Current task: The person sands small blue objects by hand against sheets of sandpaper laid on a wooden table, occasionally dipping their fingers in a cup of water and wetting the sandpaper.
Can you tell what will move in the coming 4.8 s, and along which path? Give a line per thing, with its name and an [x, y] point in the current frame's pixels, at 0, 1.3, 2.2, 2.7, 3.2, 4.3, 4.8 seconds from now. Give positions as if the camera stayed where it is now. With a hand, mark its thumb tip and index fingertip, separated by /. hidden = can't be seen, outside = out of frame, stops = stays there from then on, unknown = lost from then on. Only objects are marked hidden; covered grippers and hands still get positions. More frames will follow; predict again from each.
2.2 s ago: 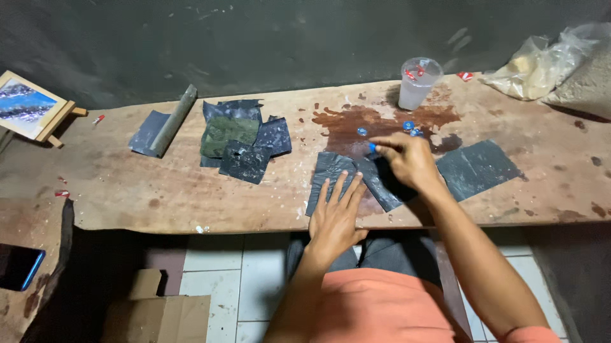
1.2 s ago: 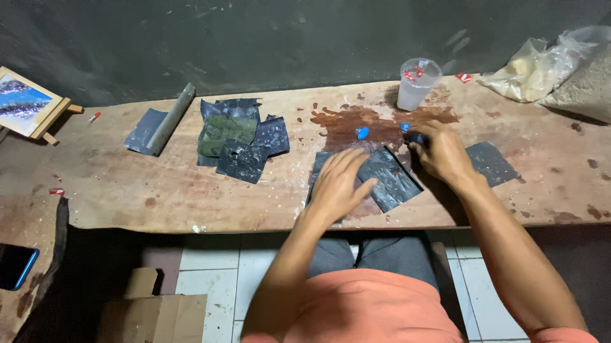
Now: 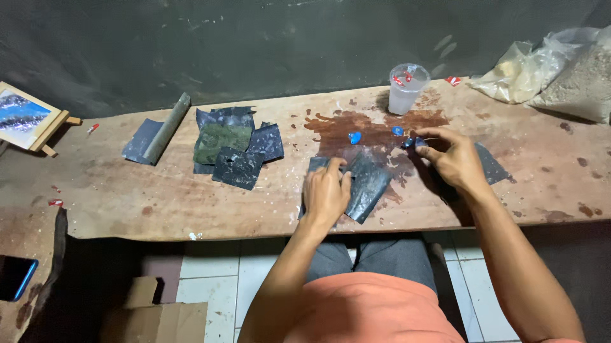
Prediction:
dark wet sandpaper sheet: [366, 186] [357, 196] [354, 188] [356, 190] [354, 189] [354, 187] [350, 185]
small dark blue stone: [420, 143] [368, 170] [362, 194] [359, 208] [359, 206] [356, 205] [351, 200]
left hand: [348, 176]/[345, 164] [367, 219]/[342, 185] [353, 238]/[339, 208] [348, 249]/[344, 218] [341, 234]/[345, 216] [341, 230]/[345, 216] [339, 229]/[344, 217]
right hand: [419, 149]/[418, 127] [368, 176]/[369, 172] [352, 210]/[351, 207] [362, 224]/[361, 220] [360, 223]/[363, 219] [358, 220]/[361, 217] [351, 212]/[356, 209]

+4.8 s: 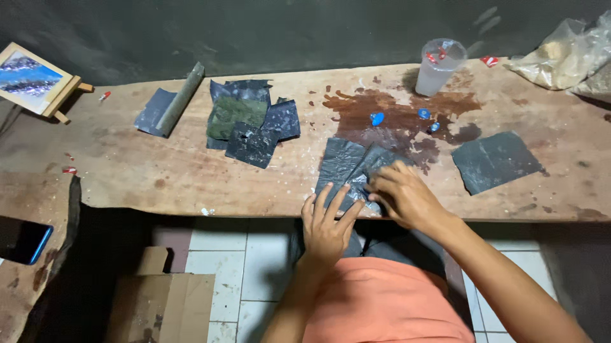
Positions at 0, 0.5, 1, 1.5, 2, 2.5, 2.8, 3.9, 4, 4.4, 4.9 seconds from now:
left hand: [356, 215]/[362, 202] [356, 213]/[363, 202] [356, 214]/[363, 202] [355, 217]/[363, 203] [353, 218]/[362, 205] [353, 218]/[362, 204] [354, 218]/[362, 203] [340, 225]/[351, 198] stops
right hand: [368, 197]/[374, 195] [365, 190]/[368, 187] [366, 190]/[371, 188] [372, 198]/[375, 195] [377, 210]/[380, 206] [378, 212]/[382, 208] [364, 190]/[367, 186] [381, 201]/[384, 196] [381, 200]/[384, 195] [373, 192]/[377, 188] [369, 195]/[371, 188]

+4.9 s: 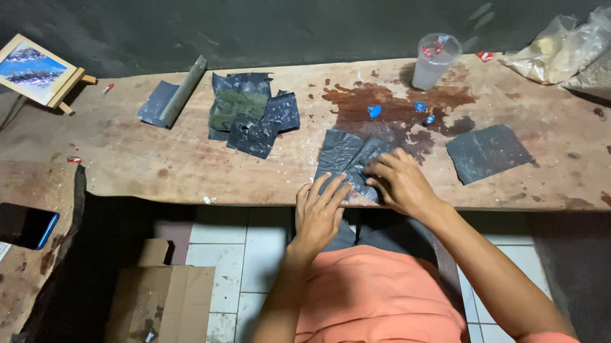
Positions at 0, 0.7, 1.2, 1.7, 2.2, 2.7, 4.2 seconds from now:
right hand: [367, 182]/[369, 175] [370, 196]/[372, 191] [373, 197]/[376, 194] [371, 195]/[373, 192] [362, 184]/[366, 182] [358, 177]/[362, 173] [373, 197]/[375, 194]

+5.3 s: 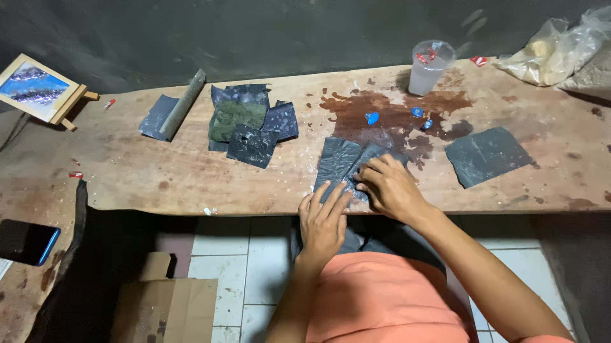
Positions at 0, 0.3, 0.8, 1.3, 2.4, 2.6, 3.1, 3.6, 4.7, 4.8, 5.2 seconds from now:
dark wet sandpaper sheet: [361, 165] [373, 169] [373, 167] [362, 165] [370, 167] [358, 167] [363, 164] [372, 167] [369, 167] [375, 171] [364, 168]
small dark blue stone: [370, 195] [370, 195] hidden hidden hidden hidden [356, 181] [362, 193] hidden hidden hidden
right hand: [358, 187]/[363, 184] [370, 203]/[374, 200] [369, 203]/[372, 199] [359, 187]/[364, 184] [366, 196]/[370, 192] [359, 183]/[363, 180] [357, 189]/[361, 186] [363, 202]/[370, 200] [365, 198]/[371, 195] [376, 207]/[381, 204] [362, 189]/[368, 186]

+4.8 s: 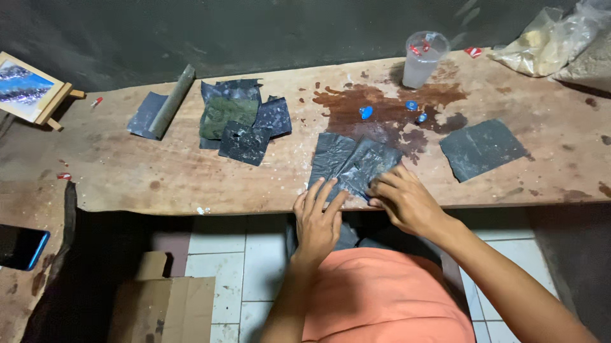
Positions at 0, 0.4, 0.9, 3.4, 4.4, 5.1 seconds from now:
dark wet sandpaper sheet: [368, 167] [358, 164] [367, 167] [362, 164] [350, 161] [347, 166]
left hand: [339, 210]/[347, 193] [340, 210]/[348, 193] [339, 210]/[348, 194] [247, 328]/[282, 317] [355, 216]/[340, 187] [353, 215]/[339, 188]
right hand: [370, 203]/[375, 200] [356, 185]/[362, 182] [371, 197]/[373, 193] [357, 192]/[358, 189] [346, 174]/[347, 170] [352, 166]/[351, 162]

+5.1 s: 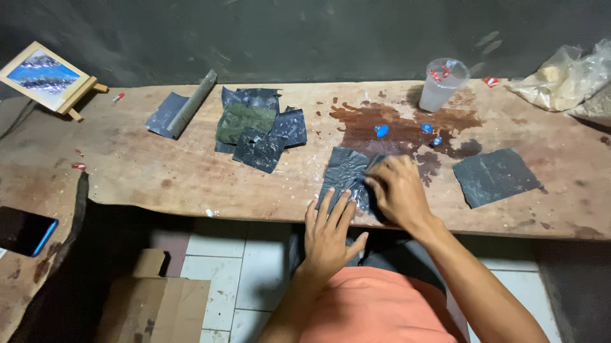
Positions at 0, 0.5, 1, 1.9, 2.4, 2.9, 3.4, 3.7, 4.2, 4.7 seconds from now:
dark wet sandpaper sheet: [364, 183] [369, 186] [368, 185] [369, 178] [370, 176] [372, 178] [376, 181] [376, 179] [374, 175] [380, 179]
small dark blue stone: hidden hidden [374, 163] hidden hidden hidden hidden hidden [378, 168] [396, 189]
left hand: [367, 232]/[355, 204] [369, 232]/[356, 204] [389, 233]/[383, 212] [380, 231]/[377, 194] [380, 231]/[378, 194] [380, 230]/[378, 193] [376, 229]/[376, 183] [377, 227]/[376, 184] [376, 228]/[375, 183] [389, 231]/[377, 188]
right hand: [368, 183]/[368, 179] [379, 164]/[383, 159] [374, 172]/[373, 164] [373, 179]/[374, 175] [378, 178]/[380, 174] [376, 168]/[379, 165] [383, 166]/[384, 162] [388, 176]/[388, 173] [381, 173]/[380, 170] [401, 197]/[403, 194]

